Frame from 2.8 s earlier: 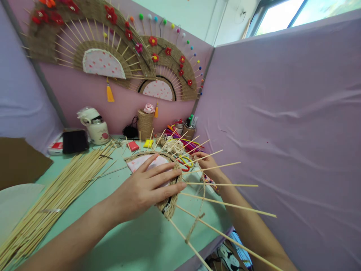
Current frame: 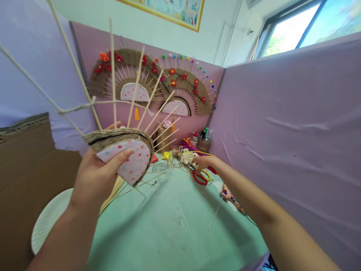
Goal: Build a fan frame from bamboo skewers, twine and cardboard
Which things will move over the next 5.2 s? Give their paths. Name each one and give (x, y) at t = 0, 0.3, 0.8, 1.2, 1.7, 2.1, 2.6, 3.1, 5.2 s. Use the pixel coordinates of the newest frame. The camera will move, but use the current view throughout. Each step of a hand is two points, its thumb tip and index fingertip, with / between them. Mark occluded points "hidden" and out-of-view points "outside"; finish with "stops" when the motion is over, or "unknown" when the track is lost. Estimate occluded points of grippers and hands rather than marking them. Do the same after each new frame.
cardboard fan frame with bamboo skewers and twine: (125, 149) (128, 149) (141, 150) (141, 150) (144, 151) (167, 165) (175, 172) (175, 174) (173, 175)
floral-patterned hot glue gun: (228, 196) (228, 196) (228, 196) (234, 191) (248, 181) (231, 175) (227, 167) (210, 161) (210, 165)
left hand: (132, 146)/(120, 129) (136, 147)/(123, 129) (149, 157)/(138, 135) (151, 156)/(143, 142) (152, 156)/(143, 137) (163, 172)/(183, 166) (178, 187)/(195, 179) (178, 187)/(194, 178) (177, 187)/(193, 176)
right hand: (188, 165)/(190, 162) (197, 177)/(193, 169) (239, 199)/(236, 191) (231, 197)/(231, 190) (238, 190)/(234, 187) (214, 176)/(213, 181) (212, 166)/(208, 167) (206, 163)/(203, 160) (214, 172)/(213, 167)

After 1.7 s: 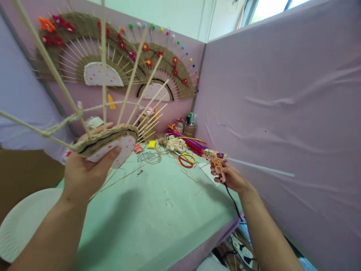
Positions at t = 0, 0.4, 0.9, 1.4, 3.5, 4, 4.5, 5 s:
cardboard fan frame with bamboo skewers and twine: (112, 143) (141, 155) (150, 161) (149, 163) (146, 164) (151, 164) (157, 165) (162, 168)
floral-patterned hot glue gun: (217, 160) (198, 157) (193, 150) (178, 145) (190, 150) (210, 176) hidden hidden
left hand: (123, 148)/(108, 128) (138, 163)/(157, 154) (155, 175)/(170, 165) (154, 175)/(168, 164) (152, 175)/(165, 163) (156, 177)/(170, 165) (159, 180)/(173, 169) (160, 182)/(174, 169)
right hand: (217, 170)/(215, 168) (194, 160)/(194, 165) (191, 151)/(189, 152) (185, 149)/(183, 146) (196, 156)/(195, 152) (203, 166)/(200, 159) (174, 148)/(174, 146) (176, 142)/(179, 142)

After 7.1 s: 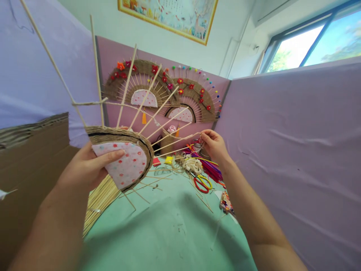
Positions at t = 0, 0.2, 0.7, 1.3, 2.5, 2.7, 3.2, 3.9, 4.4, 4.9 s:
cardboard fan frame with bamboo skewers and twine: (125, 152) (125, 152) (133, 154) (148, 158) (193, 201) (193, 202) (193, 202) (196, 205) (201, 218) (203, 227)
left hand: (126, 149)/(122, 140) (125, 149)/(123, 143) (133, 152)/(131, 139) (154, 168)/(156, 149) (200, 219)/(215, 208) (199, 219)/(215, 210) (199, 219)/(215, 213) (200, 222)/(218, 213) (209, 246)/(230, 233) (217, 265)/(239, 249)
right hand: (202, 134)/(202, 134) (198, 134)/(198, 135) (180, 157)/(180, 156) (194, 151)/(193, 152) (207, 180)/(207, 180) (207, 181)/(207, 181) (209, 182)/(207, 183) (208, 182)/(205, 182) (196, 187)/(196, 182) (194, 171)/(192, 174)

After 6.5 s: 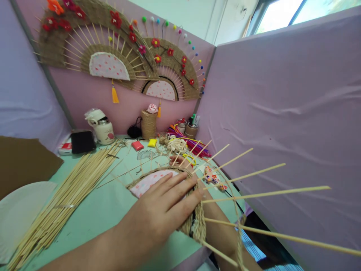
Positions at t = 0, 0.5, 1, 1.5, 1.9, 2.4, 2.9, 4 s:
cardboard fan frame with bamboo skewers and twine: (175, 192) (168, 186) (178, 200) (179, 203) (177, 198) (168, 185) (162, 176) (170, 183)
left hand: (178, 210)/(203, 194) (176, 199)/(197, 186) (187, 224)/(209, 204) (190, 231)/(211, 209) (185, 222)/(207, 203) (173, 196)/(196, 183) (169, 186)/(187, 171) (178, 195)/(194, 182)

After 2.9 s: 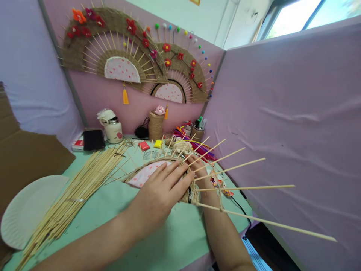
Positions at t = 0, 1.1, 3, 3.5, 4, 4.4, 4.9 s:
cardboard fan frame with bamboo skewers and twine: (168, 177) (176, 184) (173, 179) (172, 172) (173, 174) (174, 173) (172, 171)
left hand: (175, 187)/(193, 174) (183, 197)/(201, 185) (183, 191)/(197, 182) (183, 186)/(195, 178) (185, 188)/(197, 181) (184, 186)/(198, 180) (182, 183)/(195, 177)

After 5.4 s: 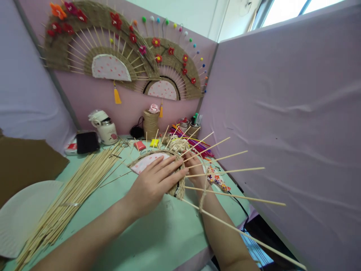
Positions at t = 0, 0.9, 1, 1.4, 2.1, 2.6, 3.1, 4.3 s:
cardboard fan frame with bamboo skewers and twine: (164, 167) (171, 175) (169, 173) (182, 161) (152, 161) (149, 160) (143, 167) (133, 179)
floral-patterned hot glue gun: (217, 178) (217, 178) (217, 178) (217, 178) (217, 178) (213, 174) (221, 156) (166, 144)
left hand: (166, 177)/(186, 170) (178, 187)/(193, 182) (176, 186)/(192, 180) (159, 160)/(158, 150) (148, 154)/(151, 147) (145, 153)/(148, 146) (140, 161)/(142, 156) (128, 174)/(129, 167)
right hand: (185, 152)/(184, 152) (191, 166)/(179, 173) (191, 164)/(179, 170) (202, 155)/(185, 155) (207, 173)/(205, 169) (214, 181)/(214, 174) (222, 165)/(220, 158) (170, 148)/(177, 152)

